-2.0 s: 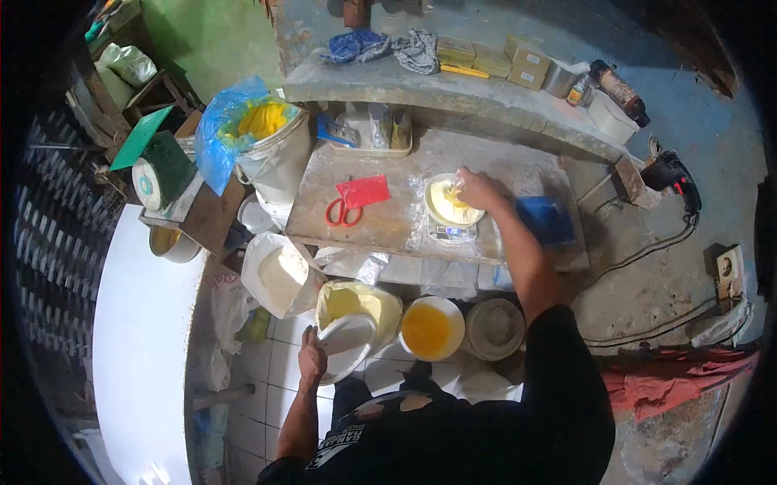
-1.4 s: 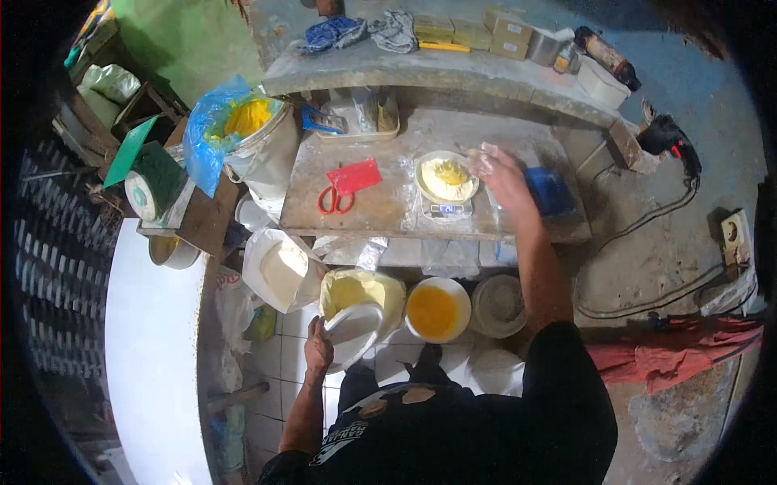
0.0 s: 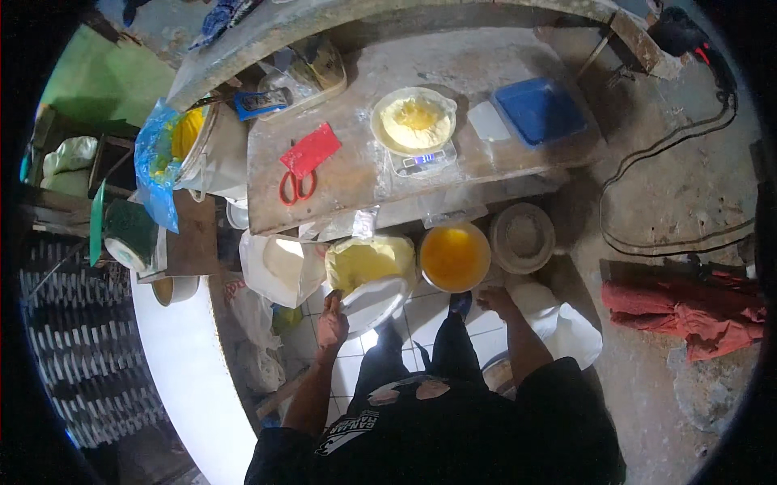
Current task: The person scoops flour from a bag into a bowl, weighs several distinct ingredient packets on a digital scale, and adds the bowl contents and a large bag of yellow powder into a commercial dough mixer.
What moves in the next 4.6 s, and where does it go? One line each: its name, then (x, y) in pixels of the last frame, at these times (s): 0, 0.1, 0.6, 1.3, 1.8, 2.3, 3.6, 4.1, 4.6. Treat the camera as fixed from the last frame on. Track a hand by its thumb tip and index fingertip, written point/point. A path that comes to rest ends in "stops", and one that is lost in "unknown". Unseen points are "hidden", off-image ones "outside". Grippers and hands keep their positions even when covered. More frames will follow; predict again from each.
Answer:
round white bucket lid: (371, 307) (370, 309) (370, 308) (357, 317) (350, 317) (387, 298) (447, 259) (456, 256) (456, 256)
left hand: (339, 314)/(339, 291) (337, 318)/(336, 296) (338, 318)/(335, 298) (326, 328)/(322, 312) (325, 336)/(317, 316) (353, 307)/(348, 285) (416, 265)/(409, 249) (385, 218)/(387, 216) (351, 173)/(356, 170)
right hand: (480, 293)/(478, 294) (478, 295)/(477, 294) (495, 271)/(495, 267) (502, 115)/(500, 107) (429, 104)/(424, 91) (492, 140)/(491, 128) (514, 302)/(515, 300) (521, 295)/(516, 295) (530, 339)/(526, 337)

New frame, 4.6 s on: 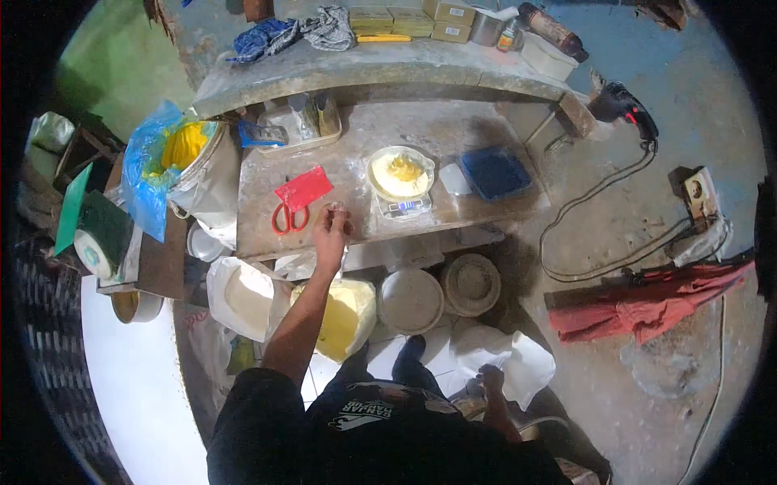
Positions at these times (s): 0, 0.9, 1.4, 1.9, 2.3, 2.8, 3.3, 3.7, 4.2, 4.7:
small translucent plastic bowl: (401, 173) (401, 173) (401, 173) (394, 173) (449, 255) outside outside outside (420, 482) outside
left hand: (342, 210)/(344, 209) (328, 183)/(308, 177) (331, 192)/(321, 188) (360, 180)/(359, 177) (411, 235)/(418, 231) (457, 463)/(464, 457) outside (435, 484)/(436, 482) (426, 465)/(428, 465) (432, 471)/(432, 470)
right hand: (483, 368)/(479, 367) (472, 379)/(470, 377) (472, 350)/(469, 346) (459, 384)/(461, 381) (416, 455)/(414, 454) outside outside (293, 478)/(291, 473) (298, 480)/(296, 473) outside

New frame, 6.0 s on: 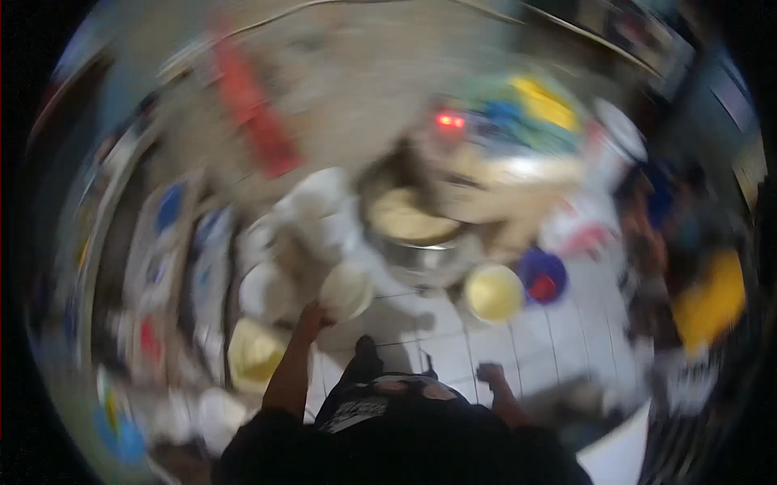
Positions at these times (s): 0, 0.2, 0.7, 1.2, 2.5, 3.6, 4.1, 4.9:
small translucent plastic bowl: (346, 292) (275, 265) (130, 255) (132, 250) (122, 244) (122, 244) hidden hidden
blue plastic tray: (169, 207) (169, 207) (169, 207) (169, 207) (141, 281) stops
left hand: (327, 305)/(331, 302) (268, 283)/(270, 278) (139, 271)/(141, 269) (134, 258)/(137, 263) (145, 310)/(144, 315) (171, 290)/(163, 290) (205, 283)/(197, 279) (439, 150)/(446, 143)
right hand: (474, 375)/(476, 373) (446, 361)/(448, 359) (340, 264)/(340, 267) (279, 234)/(280, 236) (246, 217)/(246, 219) (272, 237)/(275, 240) (284, 234)/(290, 238) (525, 118)/(531, 110)

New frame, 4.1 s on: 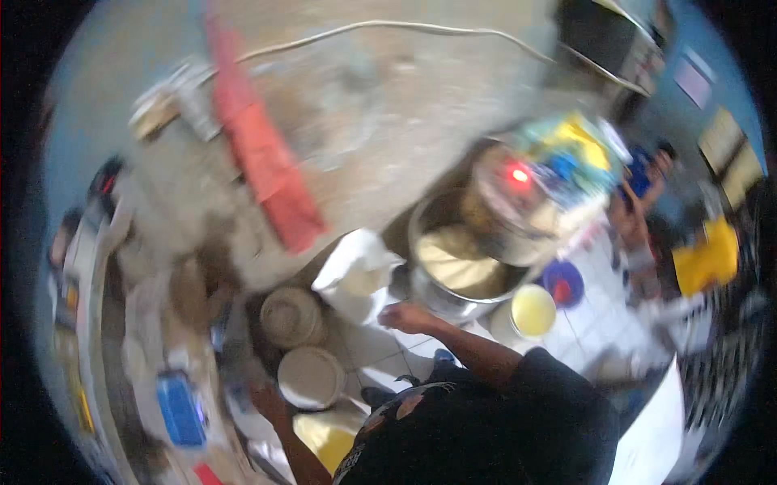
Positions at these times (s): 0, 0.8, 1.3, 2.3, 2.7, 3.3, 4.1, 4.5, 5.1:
green plastic bag of yellow margarine: (571, 152) (577, 158) (577, 183) (557, 177) (551, 174) (556, 179) (570, 191) (570, 193) (576, 197)
left hand: (269, 382)/(254, 378) (568, 223)/(569, 214) (553, 129)/(550, 124) (535, 135)/(530, 145) (526, 127)/(533, 142) (567, 181)/(563, 174) (572, 163)/(579, 175) (581, 158)/(587, 169) (578, 163)/(582, 175)
right hand: (383, 320)/(384, 321) (605, 173)/(609, 166) (610, 234)/(607, 225) (630, 199)/(629, 192) (641, 220)/(638, 211) (636, 209)/(633, 200) (624, 163)/(613, 162) (605, 151)/(595, 158) (635, 177)/(622, 174)

